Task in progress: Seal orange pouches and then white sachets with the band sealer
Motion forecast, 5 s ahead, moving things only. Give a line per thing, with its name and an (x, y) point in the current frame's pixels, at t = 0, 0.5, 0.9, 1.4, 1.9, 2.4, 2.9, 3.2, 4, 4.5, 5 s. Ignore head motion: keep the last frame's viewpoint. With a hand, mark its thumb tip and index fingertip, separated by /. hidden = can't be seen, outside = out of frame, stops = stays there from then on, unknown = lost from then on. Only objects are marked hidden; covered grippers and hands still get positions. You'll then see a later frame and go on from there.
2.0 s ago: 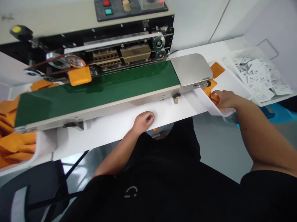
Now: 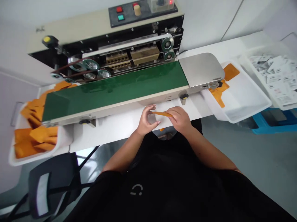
orange pouch: hidden hidden hidden hidden hidden (173, 111) (186, 55) (184, 53) (148, 61) stops
right hand: (170, 116)/(165, 113) (165, 115)/(164, 109) (163, 116)/(162, 107) (168, 111)/(167, 108) (168, 111)/(169, 111) (173, 112)/(176, 110) (189, 65)/(189, 61) (191, 58)/(188, 58) (169, 110)/(171, 106) (169, 113)/(169, 112) (170, 114)/(171, 113)

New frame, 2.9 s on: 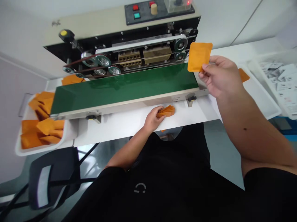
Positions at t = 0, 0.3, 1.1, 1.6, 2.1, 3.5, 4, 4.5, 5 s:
orange pouch: (200, 57) (196, 55) (159, 61) (159, 61) (159, 61) (159, 61) hidden hidden hidden
orange pouch: hidden hidden hidden hidden hidden (200, 27) (179, 40) outside outside
right hand: (201, 68)/(201, 63) (202, 60)/(200, 60) (176, 111)/(178, 107) (175, 114)/(175, 113) (176, 115)/(177, 114) (205, 55)/(207, 55) (187, 54)/(190, 58) (176, 107)/(175, 106) (167, 116)/(169, 113)

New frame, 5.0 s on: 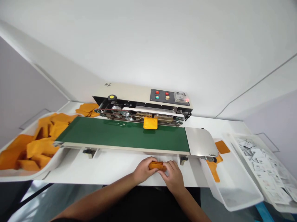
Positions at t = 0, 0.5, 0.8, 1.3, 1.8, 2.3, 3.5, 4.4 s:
orange pouch: hidden hidden (169, 163) (175, 157) (189, 139) (198, 136) (112, 120) (112, 120)
right hand: (160, 170)/(163, 166) (166, 168)/(165, 169) (175, 163)/(174, 162) (175, 162)/(178, 155) (191, 142)/(192, 142) (201, 138)/(201, 135) (175, 153)/(176, 152) (167, 168)/(168, 169)

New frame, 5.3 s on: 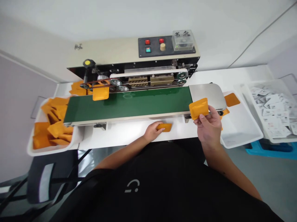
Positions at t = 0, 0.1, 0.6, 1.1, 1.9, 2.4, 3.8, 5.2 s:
orange pouch: (199, 109) (201, 107) (195, 93) (192, 84) (163, 88) (163, 88) (163, 88) hidden
orange pouch: hidden hidden hidden hidden hidden hidden (192, 82) (158, 87)
right hand: (200, 115)/(206, 108) (202, 114)/(207, 108) (200, 96)/(202, 97) (196, 88)/(198, 88) (170, 131)/(170, 127) (167, 128)/(170, 127) (195, 84)/(196, 82) (168, 132)/(169, 133)

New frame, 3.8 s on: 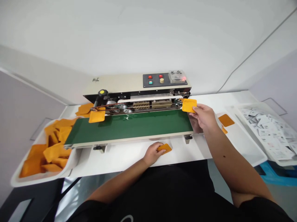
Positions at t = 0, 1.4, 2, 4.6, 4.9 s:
orange pouch: (189, 105) (159, 109) (159, 109) hidden hidden
orange pouch: hidden (165, 151) (192, 126) (141, 122) (141, 122)
right hand: (191, 107)/(192, 106) (170, 154)/(170, 155) (195, 125)/(198, 122) unknown

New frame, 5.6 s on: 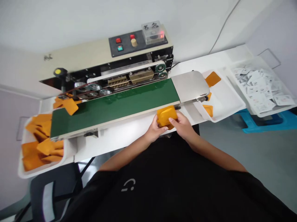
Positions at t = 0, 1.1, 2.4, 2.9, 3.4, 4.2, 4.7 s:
stack of orange pouches: (167, 117) (156, 127) hidden (157, 128) (157, 127) (158, 131) (158, 130)
orange pouch: hidden (176, 77) (127, 85) (127, 85) (127, 85) (127, 85) hidden
orange pouch: hidden hidden hidden hidden hidden (172, 101) (176, 80)
left hand: (166, 128)/(163, 114) (155, 128)/(155, 125) unknown
right hand: (171, 117)/(170, 115) (176, 82)/(175, 82) unknown

